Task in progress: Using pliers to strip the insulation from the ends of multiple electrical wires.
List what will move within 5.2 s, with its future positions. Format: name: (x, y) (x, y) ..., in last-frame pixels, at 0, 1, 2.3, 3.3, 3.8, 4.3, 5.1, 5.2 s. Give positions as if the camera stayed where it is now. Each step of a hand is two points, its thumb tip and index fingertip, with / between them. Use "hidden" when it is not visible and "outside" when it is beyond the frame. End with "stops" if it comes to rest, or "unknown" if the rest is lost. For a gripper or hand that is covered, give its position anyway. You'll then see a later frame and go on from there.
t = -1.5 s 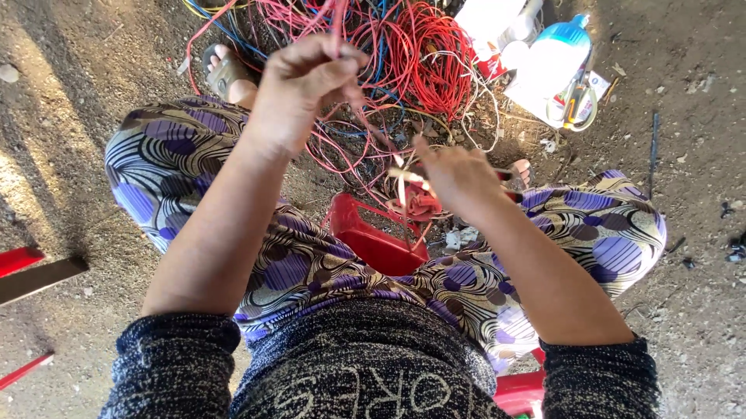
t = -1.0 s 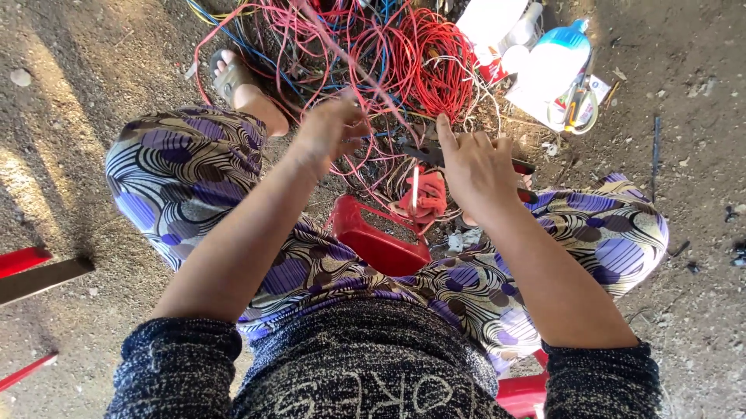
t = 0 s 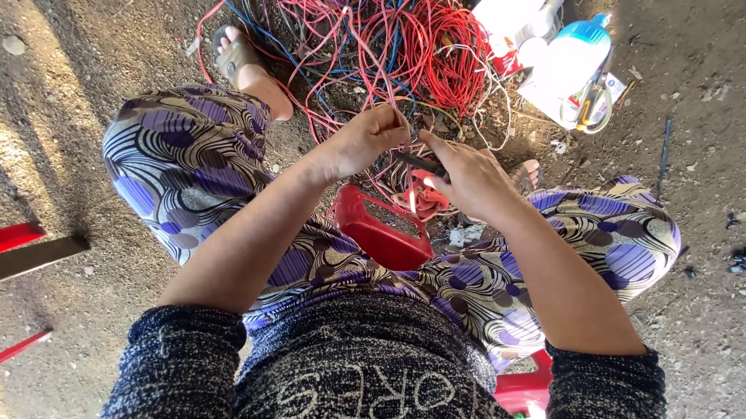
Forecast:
pliers with red and black handles: (434, 168) (437, 149) (446, 153) (431, 167) (429, 199) (463, 177) (452, 171) (449, 171)
long pink electrical wire: (400, 120) (414, 143) (424, 153) (383, 114) (370, 69) (386, 108) (404, 150) (402, 149)
left hand: (405, 130)/(409, 137) (415, 163)/(419, 158) (419, 178)/(418, 173) (379, 111)/(386, 114) outside unknown
right hand: (434, 174)/(426, 128) (443, 160)/(440, 105) (433, 168)/(438, 109) (439, 173)/(423, 119) (435, 197)/(406, 159) (473, 181)/(451, 142) (458, 182)/(448, 141) (454, 182)/(444, 144)

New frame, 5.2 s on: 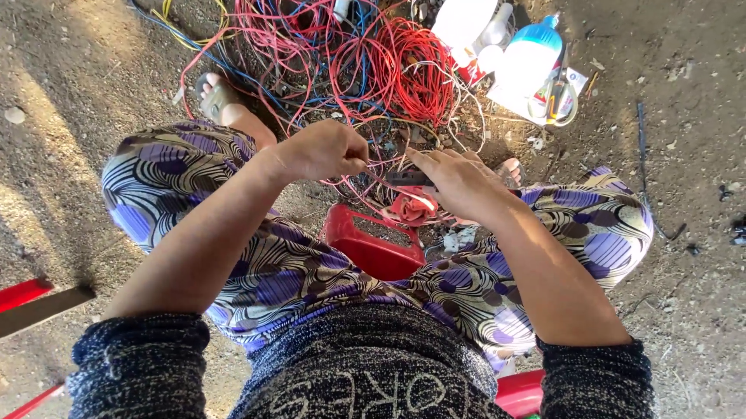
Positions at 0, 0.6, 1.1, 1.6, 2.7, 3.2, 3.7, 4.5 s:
pliers with red and black handles: (422, 178) (412, 175) (404, 166) (410, 174) stops
long pink electrical wire: (373, 163) (376, 163) (350, 146) (397, 188) (399, 187) (399, 188) (396, 192) (397, 198)
left hand: (362, 163)/(365, 171) (365, 165)/(358, 171) (346, 162)/(348, 142) (393, 188)/(398, 189) (392, 194)/(402, 194) (393, 191)/(399, 192) (396, 193)/(398, 194) (402, 211)/(398, 215)
right hand: (428, 189)/(414, 153) (425, 178)/(409, 152) (410, 178)/(398, 140) (422, 184)/(399, 135) (415, 184)/(398, 139) (415, 180)/(399, 135) (415, 184)/(395, 138) (413, 187)/(394, 141)

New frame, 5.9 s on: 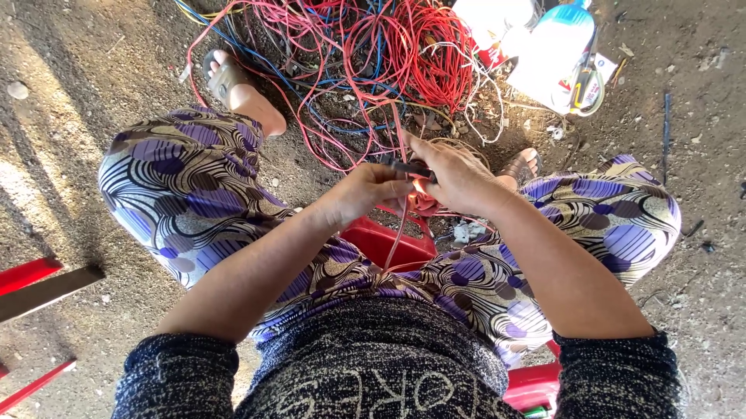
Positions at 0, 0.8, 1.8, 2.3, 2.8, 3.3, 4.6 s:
pliers with red and black handles: (420, 170) (425, 157) (421, 166) (424, 159) (430, 148) (429, 143) (504, 177)
long pink electrical wire: (407, 186) (412, 190) (411, 199) (414, 198) (418, 194) (404, 173) (166, 129)
left hand: (413, 187)/(413, 194) (416, 218)/(413, 219) (418, 215)/(416, 219) (419, 203)/(419, 213) (417, 212)/(418, 214) (406, 180)/(409, 178) (112, 49)/(132, 53)
right hand: (422, 178)/(406, 128) (424, 171)/(412, 115) (420, 180)/(407, 134) (424, 178)/(409, 124) (424, 172)/(418, 114) (424, 163)/(427, 110) (484, 171)/(488, 164)

